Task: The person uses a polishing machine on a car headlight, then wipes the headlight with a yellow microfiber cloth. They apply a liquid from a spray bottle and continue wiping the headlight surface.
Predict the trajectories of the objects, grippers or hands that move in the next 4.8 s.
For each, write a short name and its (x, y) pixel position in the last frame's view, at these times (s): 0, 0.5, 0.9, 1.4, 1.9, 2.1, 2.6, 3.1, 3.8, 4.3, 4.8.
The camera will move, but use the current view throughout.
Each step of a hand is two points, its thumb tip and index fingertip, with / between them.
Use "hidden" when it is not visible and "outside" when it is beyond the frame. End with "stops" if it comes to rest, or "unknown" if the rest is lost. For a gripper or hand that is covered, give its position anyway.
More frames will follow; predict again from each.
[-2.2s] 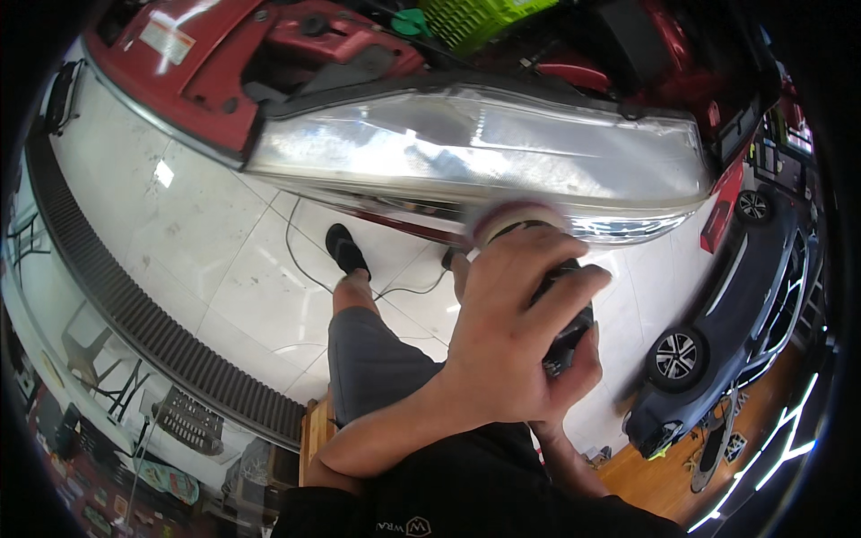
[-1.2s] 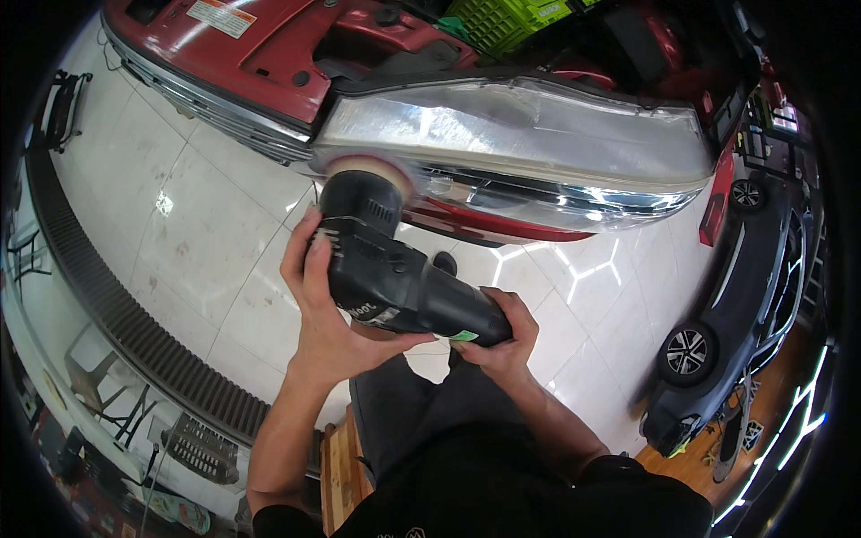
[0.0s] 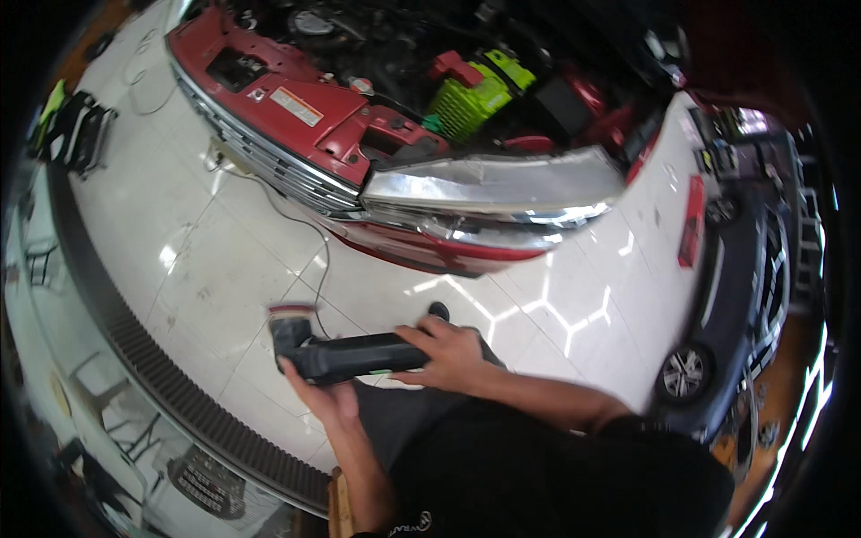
black electric polisher: (336, 356) (113, 320) (39, 293) hidden hidden hidden hidden hidden (38, 300) (71, 300) (61, 311)
black rolling tool cart: (74, 132) (74, 132) (74, 132) (74, 132) (74, 132) (71, 129) (66, 153) (67, 202) (87, 265) (97, 291) (97, 291)
left hand: (286, 363)/(294, 339) (122, 409)/(141, 381) (52, 330)/(62, 297) unknown
right hand: (399, 377)/(401, 331) (85, 464)/(76, 442) unknown

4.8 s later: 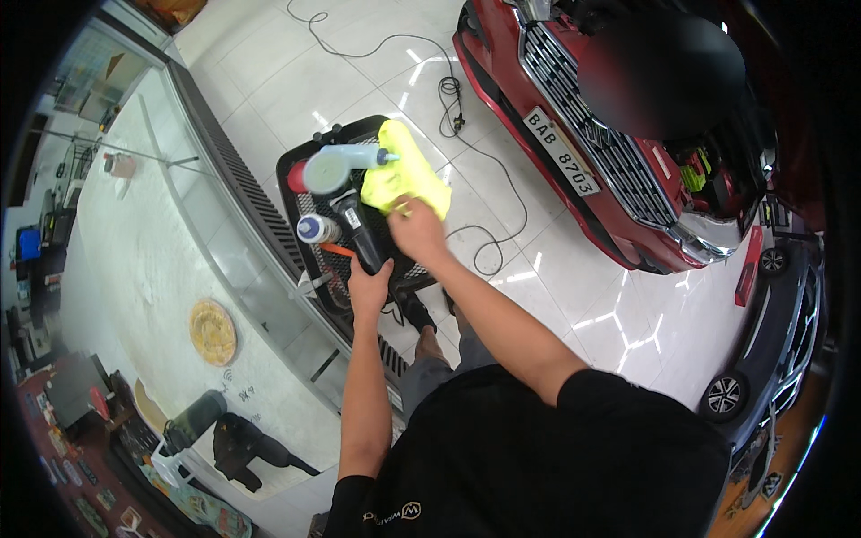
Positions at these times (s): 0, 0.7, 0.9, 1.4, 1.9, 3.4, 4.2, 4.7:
yellow microfiber cloth: (406, 178) (386, 208) (354, 252) (564, 323) (692, 341) (706, 331) (780, 329) (779, 340)
left hand: (389, 262)/(353, 254) (373, 270)/(356, 258) (345, 290)/(339, 277) (539, 313)/(540, 309) (702, 327)/(691, 318) (712, 305)/(706, 283) (799, 270)/(788, 267) (793, 328)/(795, 321)
right hand: (389, 215)/(405, 215) (361, 254)/(373, 228) (392, 284)/(409, 253) (533, 369)/(541, 342) (693, 379)/(689, 367) (712, 367)/(706, 364) (772, 393)/(769, 382) (787, 341)/(789, 331)

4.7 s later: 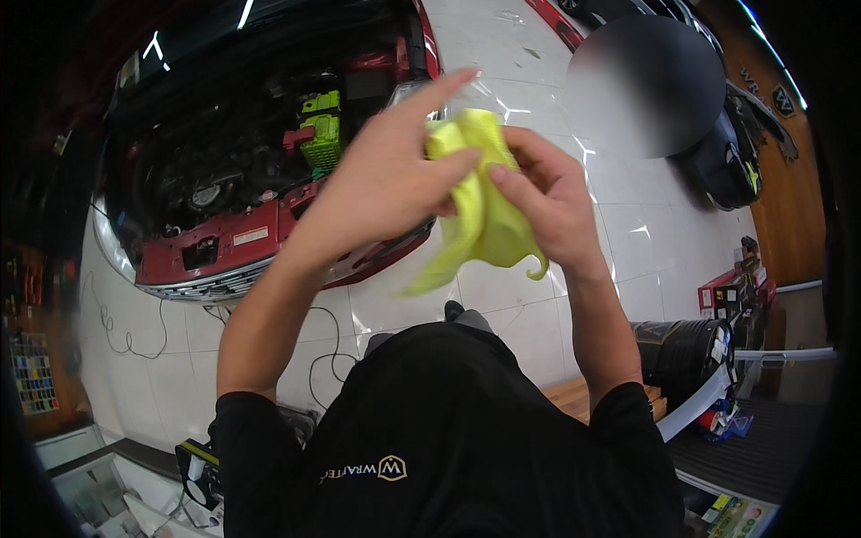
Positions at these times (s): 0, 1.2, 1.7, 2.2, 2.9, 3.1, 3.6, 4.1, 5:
yellow microfiber cloth: (478, 202) (471, 206) (451, 141) (434, 136) (444, 105) (448, 107) (451, 127) (356, 237) (350, 256)
left hand: (460, 145)/(471, 102) (285, 208)/(282, 196) (286, 203)/(282, 190) (285, 207)/(282, 195) (287, 208)/(282, 198) (287, 209)/(283, 199) (285, 207)/(282, 196) (290, 197)/(287, 183) (282, 195)/(281, 185)
right hand: (503, 162)/(491, 133) (458, 218)/(463, 210) (446, 108)/(447, 114) (420, 118)/(431, 116) (443, 80)/(443, 84) (453, 89)/(448, 94) (450, 96)/(454, 98) (329, 243)/(345, 231) (347, 254)/(344, 250)

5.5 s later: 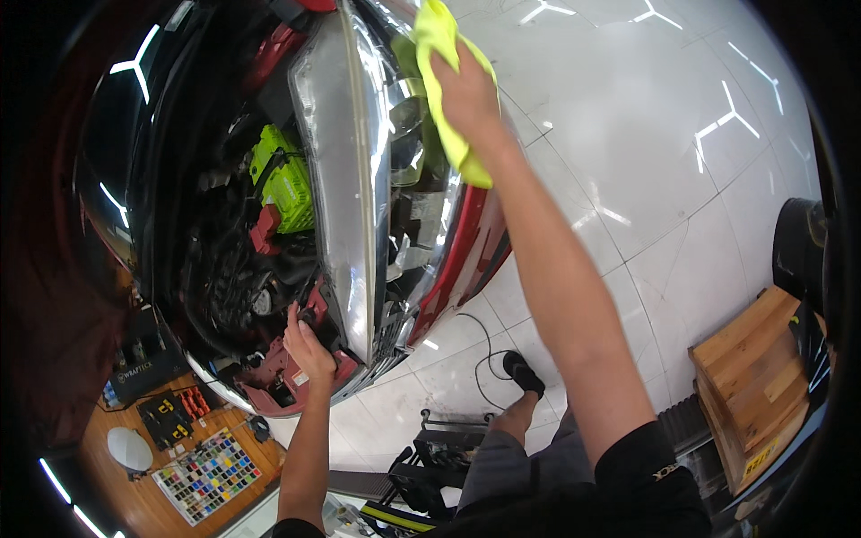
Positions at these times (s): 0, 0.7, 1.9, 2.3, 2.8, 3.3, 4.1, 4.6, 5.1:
yellow microfiber cloth: (451, 94) (467, 94) (498, 472) (490, 496) (363, 536) (384, 537) (401, 523) stops
left hand: (303, 323)/(295, 304) (305, 322)/(296, 302) (307, 317)/(295, 306) outside outside outside outside/(440, 536) stops
right hand: (435, 56)/(448, 46) (433, 32)/(445, 25) (504, 439)/(500, 430) (491, 484)/(492, 471) (353, 531)/(359, 523) (367, 525)/(371, 523) (418, 523)/(401, 513) (439, 516)/(424, 502) (454, 505)/(452, 489)

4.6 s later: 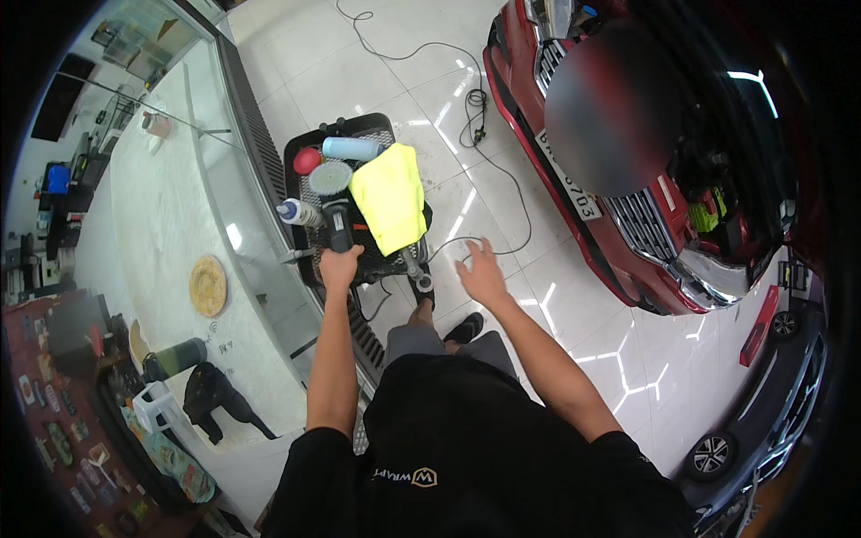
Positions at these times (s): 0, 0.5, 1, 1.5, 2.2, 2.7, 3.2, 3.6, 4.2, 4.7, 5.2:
black electric polisher: (338, 219) (326, 211) (324, 208) (320, 206) (337, 211) (337, 211) (337, 211) (337, 211) (330, 213) (326, 200) (332, 211)
left hand: (358, 250)/(342, 253) (346, 240)/(320, 241) (345, 234)/(339, 239) (337, 231)/(314, 233) (412, 200)/(382, 182) (485, 252)/(475, 253) (423, 251)/(417, 250) (358, 246)/(336, 236) (355, 239)/(331, 236) (348, 227)/(329, 224) (353, 232)/(321, 230)
right hand: (459, 266)/(470, 241) (459, 277)/(468, 266) (472, 256)/(478, 256) (533, 370)/(531, 376) (538, 387)/(533, 385) (519, 406)/(514, 406) (556, 392)/(552, 391) (554, 359)/(551, 360) (546, 321)/(548, 321) (529, 331)/(530, 329) (552, 421)/(547, 421)

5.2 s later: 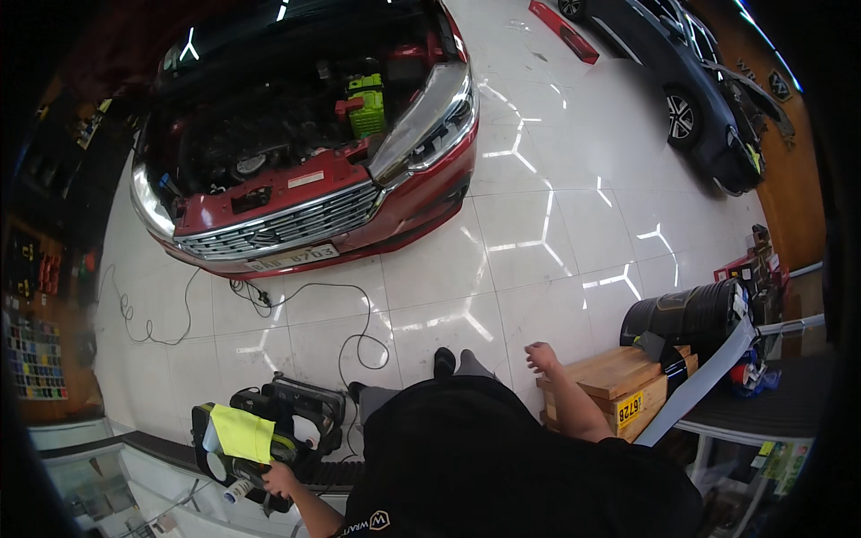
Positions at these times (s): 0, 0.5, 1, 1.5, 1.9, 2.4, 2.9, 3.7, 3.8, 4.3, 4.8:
left hand: (268, 461)/(261, 478) (271, 399)/(271, 401) (346, 325)/(338, 329) (414, 325)/(411, 325) (340, 432)/(341, 431) (233, 367)/(236, 363) (181, 358)/(193, 366) (45, 254)/(48, 258) (41, 234)/(44, 237) (43, 190)/(46, 190) (59, 154)/(62, 152)
right hand: (524, 351)/(525, 352) (512, 342)/(511, 345) (515, 333)/(516, 333) (521, 420)/(518, 422) (509, 231)/(509, 238) (236, 305)/(238, 305) (160, 307)/(167, 305) (46, 222)/(48, 226) (37, 217)/(39, 221) (42, 176)/(42, 181) (56, 149)/(55, 153)

